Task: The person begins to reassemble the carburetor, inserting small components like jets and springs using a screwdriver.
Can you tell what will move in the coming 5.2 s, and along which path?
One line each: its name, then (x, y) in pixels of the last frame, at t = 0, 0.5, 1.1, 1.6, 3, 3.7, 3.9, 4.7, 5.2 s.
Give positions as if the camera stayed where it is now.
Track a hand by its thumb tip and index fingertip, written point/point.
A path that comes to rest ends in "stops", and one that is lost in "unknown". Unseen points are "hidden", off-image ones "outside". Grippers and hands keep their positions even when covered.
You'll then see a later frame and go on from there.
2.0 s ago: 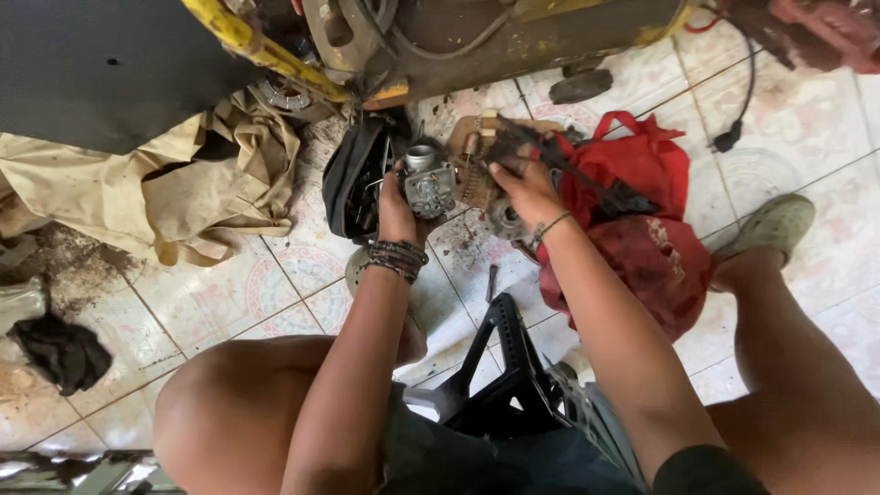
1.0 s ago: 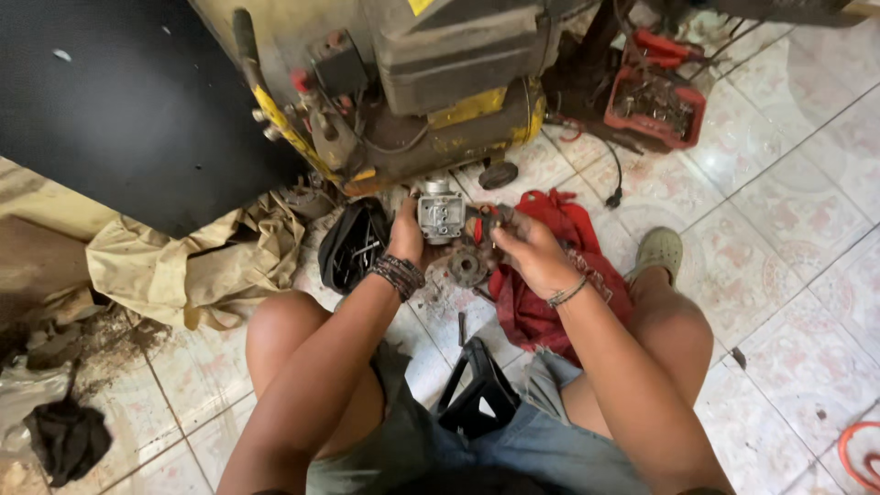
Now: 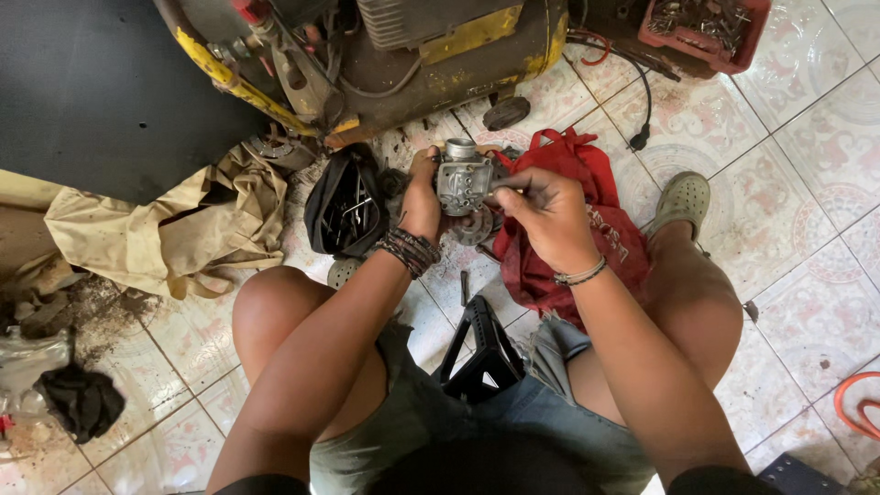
long brass jet tube: (490, 190) (479, 196) (480, 194) (481, 198) (500, 193) (503, 199) (504, 200) (504, 200) hidden
left hand: (435, 150)/(449, 157) (438, 156)/(459, 164) (437, 156)/(444, 150) (439, 152)/(445, 152) (453, 151)/(437, 159) (463, 154)/(442, 158) stops
right hand: (497, 191)/(496, 184) (494, 203)/(488, 188) (498, 202)/(491, 194) (493, 205)/(484, 197) (504, 196)/(512, 193) (503, 195)/(513, 208) (515, 194)/(514, 199) (503, 207)/(515, 199) (507, 204)/(514, 205)

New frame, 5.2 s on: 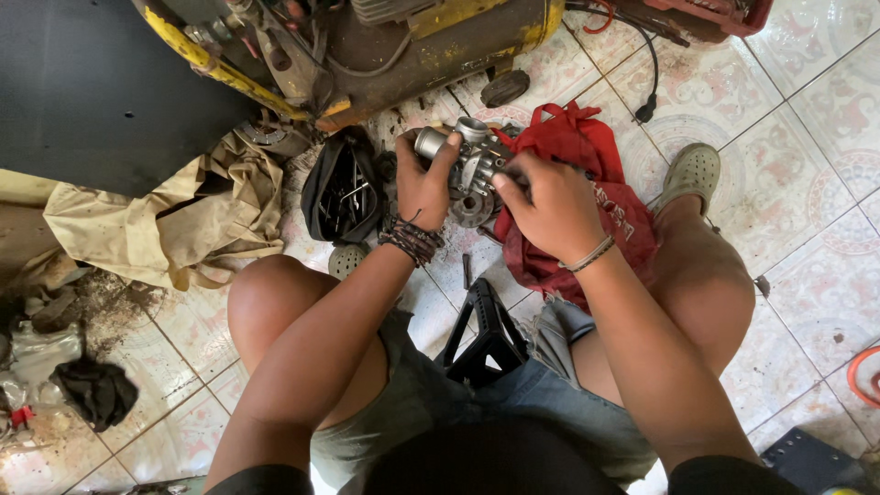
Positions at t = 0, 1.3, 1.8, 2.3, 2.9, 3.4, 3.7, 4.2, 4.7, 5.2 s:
left hand: (454, 130)/(431, 131) (456, 131)/(430, 130) (457, 133)/(431, 130) (430, 154)/(421, 120) (447, 171)/(444, 122) (421, 158)/(411, 127) (427, 157)/(415, 130) (431, 138)/(424, 136) (430, 144)/(406, 145) (431, 141)/(433, 142)
right hand: (501, 181)/(510, 181) (501, 184)/(511, 186) (500, 184)/(503, 184) (501, 193)/(502, 195) (499, 202)/(495, 215) (492, 189)/(497, 186) (493, 185)/(492, 188) (497, 175)/(502, 168) (497, 178)/(509, 179) (494, 179)/(509, 179)

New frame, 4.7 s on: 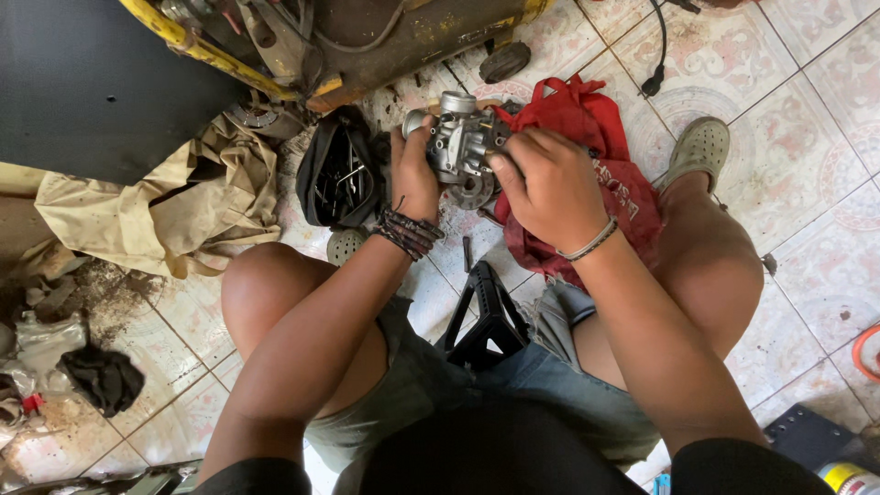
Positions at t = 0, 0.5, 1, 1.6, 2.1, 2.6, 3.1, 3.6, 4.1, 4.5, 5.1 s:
silver carburetor body: (459, 139) (462, 141) (471, 149) (476, 168) (476, 175) (481, 165) (476, 150) (460, 142) (461, 145) (457, 143) (437, 139)
long brass jet tube: (495, 153) (493, 152) (485, 147) (479, 158) (464, 165) (473, 179) (485, 173) (485, 158) (482, 161) (492, 150) hidden
left hand: (424, 123)/(400, 125) (425, 120)/(428, 121) (445, 133)/(475, 154) (447, 131)/(497, 170) (447, 118)/(486, 144) (468, 117)/(485, 108) (451, 132)/(461, 115) (453, 125)/(439, 123) (445, 119)/(442, 127) (468, 126)/(436, 126) (459, 135)/(412, 130)
right hand: (493, 158)/(507, 159) (490, 159)/(507, 159) (507, 161)/(512, 146) (502, 162)/(511, 139) (505, 160)/(500, 145) (509, 160)/(507, 145) (504, 165)/(512, 157) (486, 167)/(502, 156) (481, 171)/(495, 155) (490, 155)/(505, 156) (517, 136)/(497, 155)

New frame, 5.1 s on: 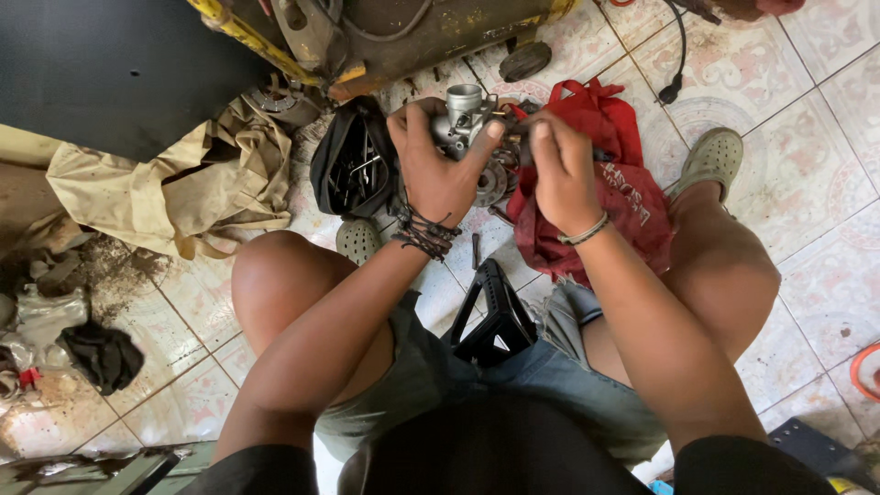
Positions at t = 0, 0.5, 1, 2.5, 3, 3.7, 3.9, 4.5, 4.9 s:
silver carburetor body: (469, 127) (407, 106) (353, 173) (407, 200) (413, 201) (427, 153) (417, 123) (450, 114) (463, 110)
long brass jet tube: hidden hidden hidden hidden hidden (453, 160) (446, 135) (475, 132) (488, 128)
tiny brass main jet: hidden hidden hidden hidden hidden (505, 168) (502, 159) (507, 142) (511, 131)
left hand: (492, 123)/(443, 117) (426, 100)/(386, 81) (360, 147)/(340, 161) (386, 178)/(391, 200) (397, 181)/(402, 197) (427, 134)/(409, 129) (411, 108)/(388, 97) (447, 99)/(428, 92) (456, 87)/(444, 83)
right hand: (546, 129)/(523, 148) (524, 129)/(505, 148) (447, 175)/(454, 173) (429, 146)/(431, 142) (449, 160)/(452, 158) (506, 172)/(508, 153) (502, 164)/(505, 141) (525, 101)/(524, 142) (509, 137)/(513, 121)

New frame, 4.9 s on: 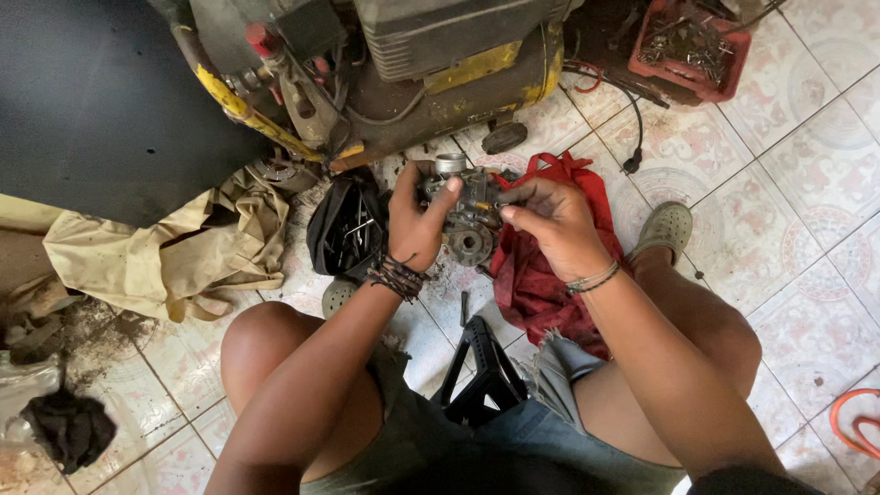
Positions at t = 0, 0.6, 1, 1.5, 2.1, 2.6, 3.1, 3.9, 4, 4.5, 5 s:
silver carburetor body: (459, 190) (456, 194) (457, 195) (457, 193) (453, 192) (453, 191) (452, 190) (460, 200) (461, 200) (467, 230) (478, 228)
long brass jet tube: (481, 205) (479, 209) (483, 208) (486, 208) (486, 207) (485, 206) (486, 205) (472, 201) (468, 200) (479, 216) (488, 227)
left hand: (454, 173)/(441, 167) (458, 181)/(439, 178) (468, 187)/(439, 178) (472, 190)/(440, 181) (470, 189)/(435, 179) (468, 187)/(434, 178) (467, 185)/(435, 179) (449, 169)/(444, 187) (448, 173)/(430, 175) (476, 183)/(451, 189) (475, 192)/(459, 192)
right hand: (499, 212)/(502, 198) (498, 218)/(496, 204) (500, 216)/(502, 200) (494, 218)/(499, 209) (496, 212)/(497, 202) (494, 210)/(496, 203) (510, 199)/(498, 204) (512, 203)/(505, 208) (517, 204)/(498, 209) (492, 220)/(493, 207) (514, 204)/(513, 207)

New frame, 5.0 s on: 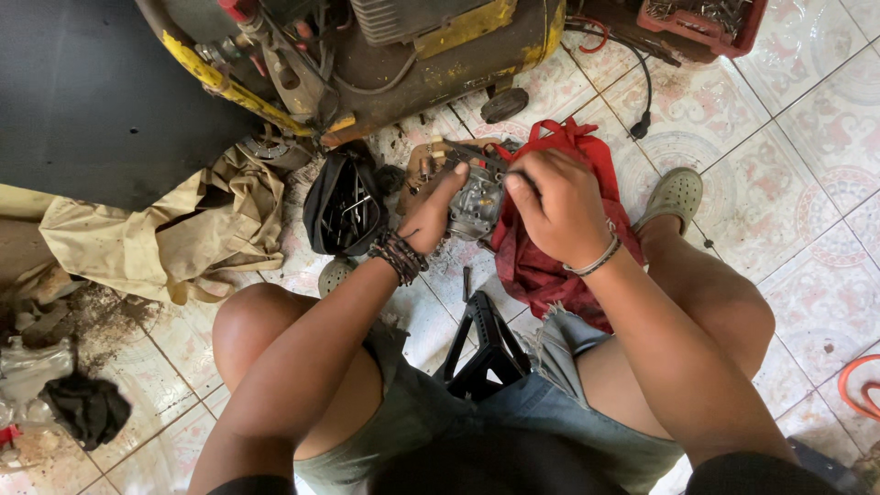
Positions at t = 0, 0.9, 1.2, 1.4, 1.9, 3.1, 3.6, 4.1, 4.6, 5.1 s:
silver carburetor body: (476, 202) (474, 192) (467, 180) (461, 173) (463, 176) (454, 175) stops
left hand: (471, 163)/(456, 165) (449, 171)/(466, 162) (465, 172)/(447, 161) (480, 182)/(441, 158) (481, 178)/(446, 160) (459, 168)/(430, 162) (465, 165)/(434, 161) (463, 165)/(435, 163) (464, 167)/(430, 161) (466, 172)/(431, 162)
right hand: (512, 175)/(511, 179) (507, 191)/(504, 196) (516, 182)/(511, 220) (509, 184)/(508, 222) (496, 190)/(509, 214) (483, 187)/(505, 203) (493, 195)/(501, 188) (493, 199)/(499, 193) stops

